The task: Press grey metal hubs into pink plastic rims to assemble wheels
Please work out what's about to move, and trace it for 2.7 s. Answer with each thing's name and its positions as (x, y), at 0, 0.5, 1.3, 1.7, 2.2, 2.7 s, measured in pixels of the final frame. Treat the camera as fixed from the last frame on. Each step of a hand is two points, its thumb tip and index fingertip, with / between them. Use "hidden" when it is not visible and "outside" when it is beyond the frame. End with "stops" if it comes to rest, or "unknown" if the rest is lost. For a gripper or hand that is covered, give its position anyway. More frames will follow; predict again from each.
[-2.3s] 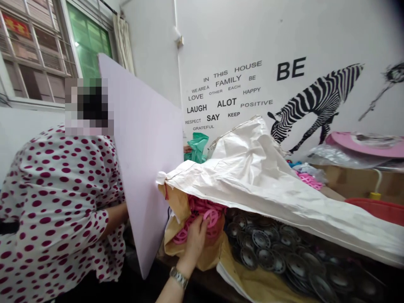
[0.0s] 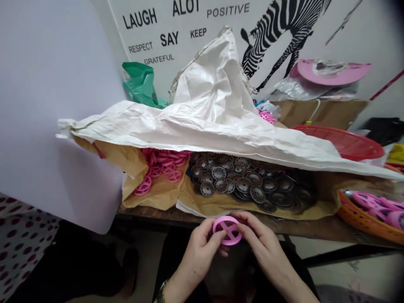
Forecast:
pink plastic wheel rim: (227, 230) (211, 226) (208, 217) (219, 221) (224, 225) (229, 229)
grey metal hub: hidden hidden (234, 207) (226, 225) (225, 232) (230, 236)
left hand: (227, 230)/(229, 228) (212, 225)/(212, 226) (212, 217)/(210, 213) (225, 229)/(223, 221) (222, 229)/(227, 228) (228, 232)/(232, 232)
right hand: (237, 222)/(229, 217) (224, 188)/(216, 183) (234, 205)/(230, 205) (229, 221)/(223, 213) (227, 229)/(223, 225) (231, 228)/(229, 231)

